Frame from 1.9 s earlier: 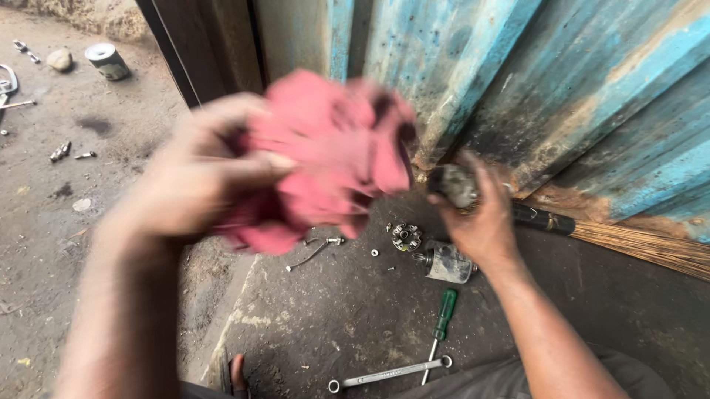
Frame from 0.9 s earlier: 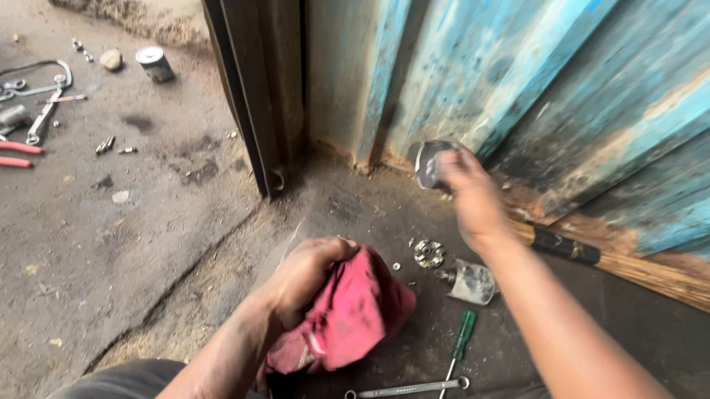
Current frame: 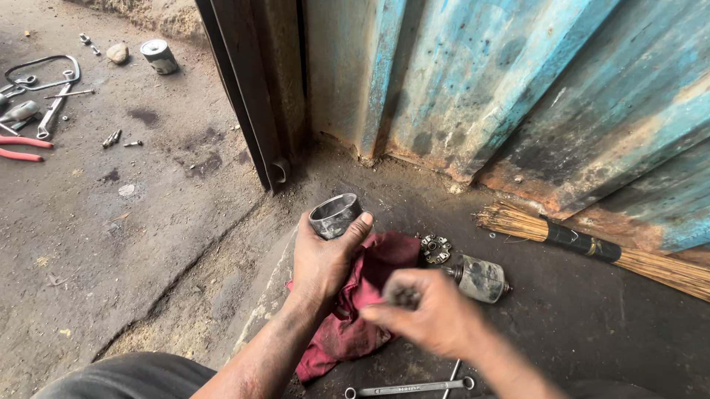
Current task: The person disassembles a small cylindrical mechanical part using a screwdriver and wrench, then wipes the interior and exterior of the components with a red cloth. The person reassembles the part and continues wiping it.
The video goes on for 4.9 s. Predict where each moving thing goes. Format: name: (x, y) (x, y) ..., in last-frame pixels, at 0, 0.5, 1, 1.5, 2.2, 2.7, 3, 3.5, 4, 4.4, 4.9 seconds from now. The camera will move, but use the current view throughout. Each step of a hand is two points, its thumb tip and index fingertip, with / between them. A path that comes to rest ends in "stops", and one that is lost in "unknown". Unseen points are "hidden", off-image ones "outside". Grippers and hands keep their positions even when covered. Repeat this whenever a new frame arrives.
red cloth: (353, 305) (357, 302) (342, 312) (376, 278) (363, 251) (359, 268) (348, 262) (369, 282) (351, 269) (361, 285) (369, 325)
round metal end cap: (335, 216) (340, 208) (348, 255) hidden hidden (350, 252) (354, 251) (363, 249) (352, 247) (343, 245) (374, 247)
left hand: (368, 218)/(339, 211) (374, 223)/(327, 196) (338, 203)/(369, 215) (357, 214)/(383, 236) (334, 216)/(343, 230) (334, 202)/(352, 231) (334, 201)/(356, 218) (345, 211)/(364, 228) (314, 189)/(355, 220) (313, 197)/(350, 221) (364, 229)/(370, 230)
right hand: (372, 319)/(397, 318) (414, 252)/(401, 257) (379, 300)/(364, 267) (387, 266)/(398, 220) (356, 290)/(357, 245) (364, 297)/(372, 240) (358, 300)/(367, 240) (382, 285)/(389, 233) (361, 312)/(374, 262) (358, 287)/(355, 251) (397, 263)/(371, 255)

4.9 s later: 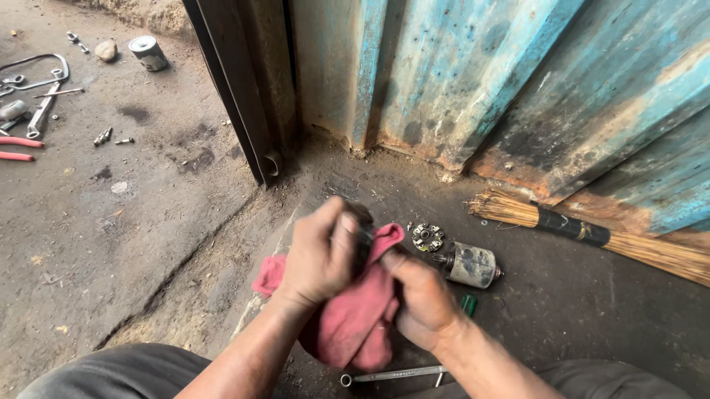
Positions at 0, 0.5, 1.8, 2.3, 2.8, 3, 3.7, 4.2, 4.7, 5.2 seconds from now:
red cloth: (355, 310) (328, 324) (330, 317) (323, 324) (324, 325) (340, 312) (329, 319) (347, 310) (361, 304) (353, 304)
round metal end cap: (362, 235) (337, 235) (308, 223) (328, 241) (345, 256) (354, 248) (344, 239) (340, 243) (340, 245) (341, 249)
left hand: (351, 217)/(358, 219) (318, 189)/(336, 224) (276, 172)/(301, 198) (321, 202)/(337, 228) (334, 206)/(336, 250) (345, 211)/(356, 238) (311, 196)/(346, 226) (302, 190)/(346, 222) (287, 193)/(336, 221) (305, 197)/(348, 227)
right hand: (386, 251)/(360, 244) (331, 282)/(330, 262) (362, 280)/(350, 269) (327, 310)/(351, 229) (354, 303)/(348, 258) (367, 281)/(373, 249) (345, 304)/(336, 255) (392, 271)/(363, 238) (397, 255)/(391, 244) (383, 258)/(371, 239)

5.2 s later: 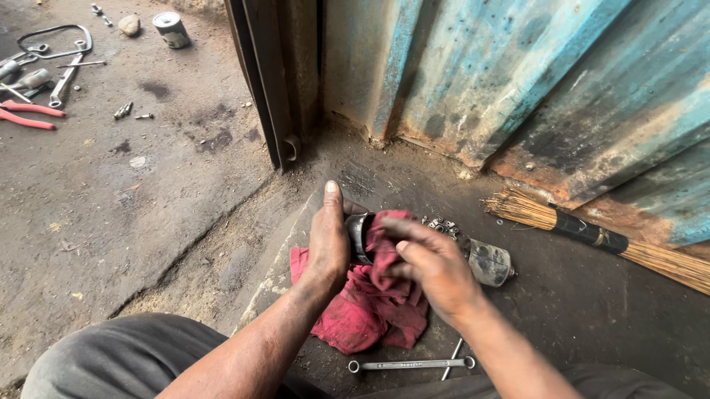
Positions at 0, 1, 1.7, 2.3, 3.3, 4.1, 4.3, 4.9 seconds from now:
red cloth: (368, 294) (380, 303) (367, 310) (370, 308) (375, 313) (397, 274) (349, 303) (364, 261)
round metal end cap: (359, 238) (380, 256) (379, 249) (376, 256) (391, 260) (367, 227) (378, 223) (375, 225)
left hand: (327, 183)/(367, 217) (346, 190)/(380, 230) (354, 195)/(376, 226) (356, 195)/(390, 234) (378, 224)/(399, 250) (346, 187)/(373, 212) (354, 193)/(375, 209) (357, 198)/(378, 191)
right hand: (402, 250)/(390, 230) (427, 229)/(418, 217) (397, 244)/(390, 224) (396, 241)/(395, 237) (406, 242)/(404, 230) (448, 235)/(436, 212) (361, 272)/(365, 231) (364, 294)/(404, 217)

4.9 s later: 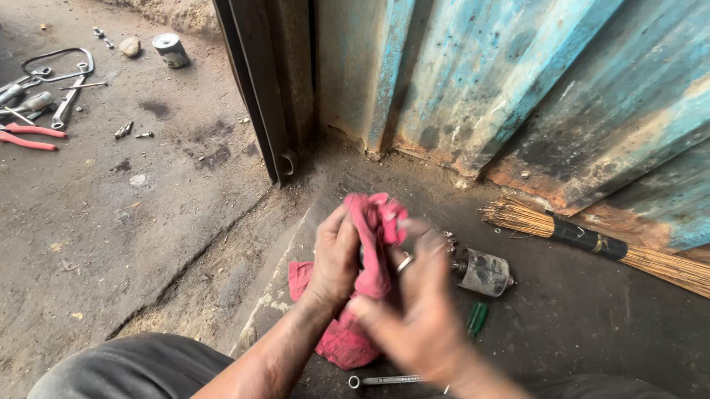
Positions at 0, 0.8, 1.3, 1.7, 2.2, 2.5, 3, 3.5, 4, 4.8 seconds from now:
red cloth: (364, 272) (354, 318) (391, 303) (368, 324) (373, 326) (338, 312) (107, 289) (133, 280) stops
round metal end cap: (372, 237) (368, 240) (359, 227) (383, 237) (494, 191) (439, 196) (427, 202) stops
grey cylindrical motor housing: (485, 273) (485, 273) (485, 273) (485, 273) (485, 273) (485, 273) (472, 270) (442, 232) (420, 238) (435, 241)
motor armature with copper windings: hidden hidden hidden hidden hidden hidden hidden (443, 246) (421, 257) (413, 286)
left hand: (357, 209)/(378, 203) (355, 199)/(376, 219) (332, 182)/(366, 195) (371, 192)/(394, 210) (391, 316)/(400, 289) (302, 292)/(313, 284) (179, 315)/(186, 276) (408, 202)/(431, 218) (428, 237)/(434, 253) (412, 269)/(416, 262)
right hand: (363, 305)/(402, 228) (387, 279)/(374, 240) (395, 295)/(391, 253) (400, 295)/(431, 208) (516, 182)/(489, 173) (429, 207)/(452, 181) (460, 300)/(468, 234) (421, 281)/(442, 215) (404, 294)/(421, 232) (425, 250)/(437, 227)

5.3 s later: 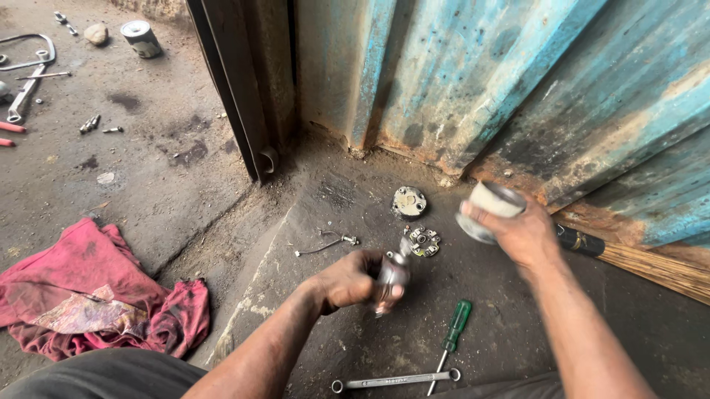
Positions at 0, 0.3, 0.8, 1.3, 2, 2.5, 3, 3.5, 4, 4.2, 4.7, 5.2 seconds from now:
red cloth: (94, 297) (94, 297) (94, 297) (103, 296) (100, 298) (339, 254) (378, 263) (380, 260) (370, 259) (385, 258) (417, 255) (380, 309)
grey cylindrical motor housing: (489, 213) (480, 270) (493, 268) stops
motor armature with copper windings: (390, 279) (370, 242) (421, 263) (442, 278) (433, 273) (465, 222) (342, 278) (320, 270) (288, 245) (285, 224) (357, 266) (370, 296)
left hand: (405, 294)/(399, 265) (372, 224)/(371, 225) (325, 293)/(331, 242) (59, 290)/(64, 258) (63, 223)/(51, 212) (416, 256)/(400, 246) (335, 230)/(362, 271) (311, 219)/(343, 263) (265, 189)/(312, 233) (268, 177)/(288, 203) (377, 317)/(362, 246) (359, 319)/(374, 221)
right hand: (466, 215)/(490, 198) (477, 293)/(493, 242) (407, 297)/(424, 275) (430, 316)/(446, 290) (420, 312)/(431, 284) (426, 249)/(450, 223) (443, 277)/(421, 234) (426, 250)/(418, 254) (421, 247)/(406, 244) (454, 218)/(422, 225) (420, 279)/(420, 256) (384, 257)/(371, 266)

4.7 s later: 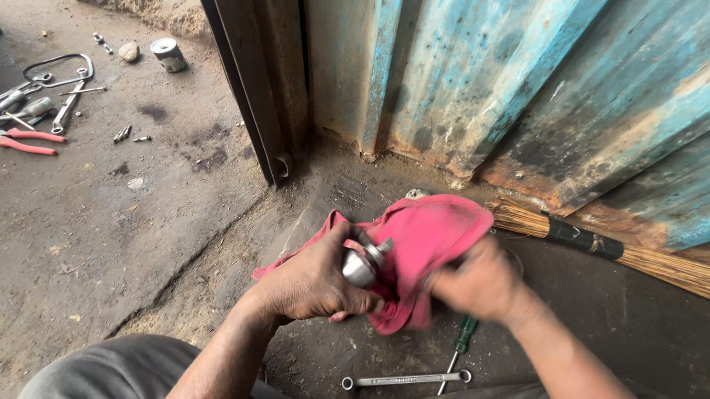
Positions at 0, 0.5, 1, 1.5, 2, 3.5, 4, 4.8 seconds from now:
red cloth: (410, 249) (381, 306) (372, 276) (375, 276) (371, 280) (359, 313) (351, 326) (374, 325)
motor armature with copper windings: (361, 265) (372, 294) (337, 230) (365, 275) (343, 265) (309, 249) (337, 263) (306, 237)
left hand: (378, 313)/(367, 247) (361, 316)/(378, 222) (327, 206)/(335, 210) (336, 210)/(346, 250) (302, 208)/(328, 243) (231, 186)/(274, 230) (267, 204)/(305, 242) (221, 179)/(269, 217)
right hand: (421, 278)/(421, 256) (389, 259)/(377, 268) (379, 286)/(380, 246) (358, 287)/(374, 268) (348, 305)/(373, 254) (418, 255)/(397, 237) (374, 277)/(379, 252) (383, 302)/(418, 255)

